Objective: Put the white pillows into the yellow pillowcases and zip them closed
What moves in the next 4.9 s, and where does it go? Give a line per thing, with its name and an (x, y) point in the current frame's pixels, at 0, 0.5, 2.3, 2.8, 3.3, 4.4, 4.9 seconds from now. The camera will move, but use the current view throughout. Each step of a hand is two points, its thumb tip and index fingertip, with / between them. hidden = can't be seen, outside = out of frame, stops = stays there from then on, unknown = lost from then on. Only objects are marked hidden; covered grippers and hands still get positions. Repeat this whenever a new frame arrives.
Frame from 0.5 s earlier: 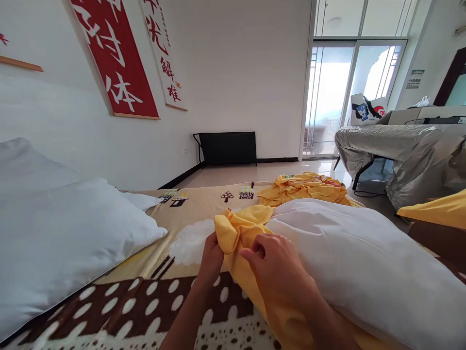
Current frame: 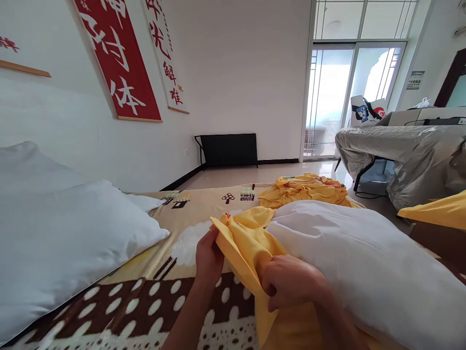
yellow pillowcase: (255, 262) (256, 273) (265, 269) (257, 288) (245, 292) (246, 289) (249, 284)
left hand: (220, 229)/(224, 228) (229, 241)/(230, 240) (215, 230)/(224, 233) (233, 239)/(239, 246) (217, 232)/(227, 244) (233, 247)/(236, 249) (233, 255)/(233, 262)
right hand: (273, 309)/(283, 307) (250, 250)/(253, 257) (299, 222)/(298, 226) (242, 248)/(239, 250) (241, 263)/(240, 266) (239, 262)/(236, 262) (240, 249)/(245, 256)

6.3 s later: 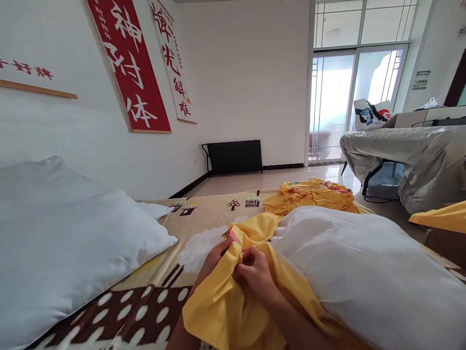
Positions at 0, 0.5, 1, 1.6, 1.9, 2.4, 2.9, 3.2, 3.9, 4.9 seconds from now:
yellow pillowcase: (244, 292) (244, 285) (259, 285) (262, 285) (262, 286) (259, 294) (261, 291) (261, 295) (260, 291) (263, 289)
right hand: (239, 267)/(242, 262) (248, 258)/(252, 253) (252, 241)/(252, 241) (262, 235)/(260, 241) (260, 238)/(259, 239) (249, 258)/(253, 262) (251, 244)/(255, 251) (248, 253)/(249, 255) (252, 248)/(254, 252) (253, 239)/(251, 246)

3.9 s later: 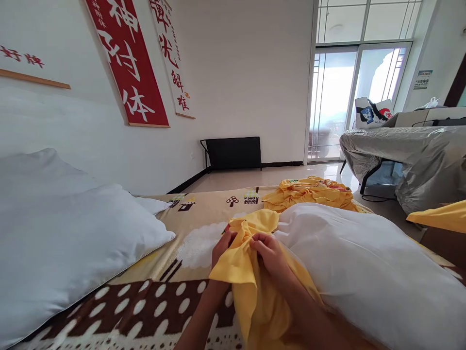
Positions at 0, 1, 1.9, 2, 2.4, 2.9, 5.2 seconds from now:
left hand: (242, 244)/(237, 246) (246, 247)/(253, 241) (245, 242)/(245, 242) (244, 244)/(244, 248) (244, 252)/(242, 254) (242, 262)/(243, 268) (245, 255)/(239, 252)

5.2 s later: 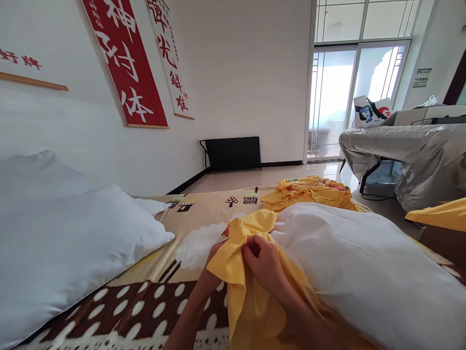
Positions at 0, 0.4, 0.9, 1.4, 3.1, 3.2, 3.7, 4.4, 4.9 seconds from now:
left hand: (243, 256)/(237, 253) (240, 260)/(244, 249) (241, 244)/(242, 242) (235, 250)/(237, 249) (254, 251)/(246, 251) (253, 250)/(244, 253) (243, 247)/(241, 249) (243, 247)/(246, 245) (246, 250)/(249, 243)
right hand: (244, 247)/(244, 253) (242, 263)/(247, 264) (247, 261)/(248, 268) (250, 255)/(247, 258) (246, 248)/(250, 250) (249, 247)/(251, 250) (255, 246)/(254, 245) (250, 239)/(251, 246) (250, 242)/(249, 251)

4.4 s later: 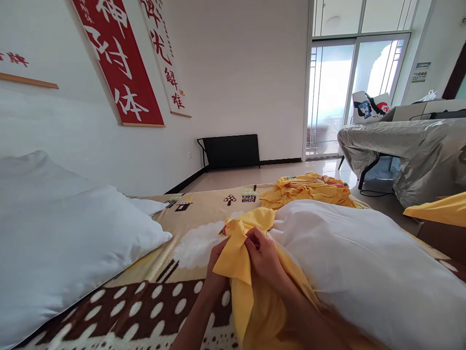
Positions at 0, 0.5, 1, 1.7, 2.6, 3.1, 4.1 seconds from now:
left hand: (240, 247)/(243, 244) (242, 250)/(246, 242) (241, 251)/(237, 251) (245, 251)/(246, 234) (241, 241)/(244, 249) (239, 243)/(243, 243) (240, 245)/(247, 250)
right hand: (246, 239)/(248, 245) (246, 241)/(246, 251) (248, 250)/(252, 254) (248, 235)/(249, 241) (251, 240)/(250, 244) (243, 240)/(246, 244) (244, 242)/(243, 252)

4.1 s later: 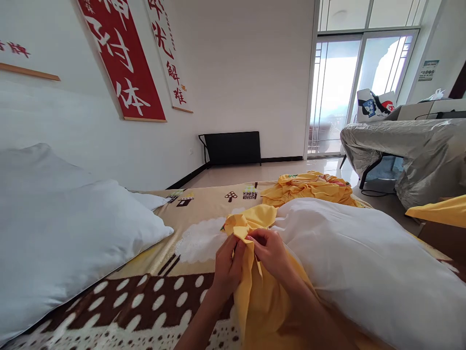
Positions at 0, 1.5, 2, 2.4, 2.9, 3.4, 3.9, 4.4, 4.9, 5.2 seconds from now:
yellow pillowcase: (261, 282) (255, 293) (255, 312) (258, 307) (256, 293) (256, 293) (255, 292) (258, 289) (256, 290) (255, 292)
left hand: (242, 241)/(249, 246) (233, 249)/(234, 234) (221, 267)/(218, 269) (219, 257)/(217, 261) (226, 243)/(222, 239) (227, 242)/(223, 242) unknown
right hand: (246, 238)/(244, 247) (241, 259)/(247, 261) (225, 276)/(236, 278) (234, 278)/(242, 277) (234, 260)/(237, 263) (239, 251)/(240, 256) (232, 248)/(237, 256) (245, 237)/(243, 244) (246, 238)/(244, 247) (246, 239)/(246, 250)

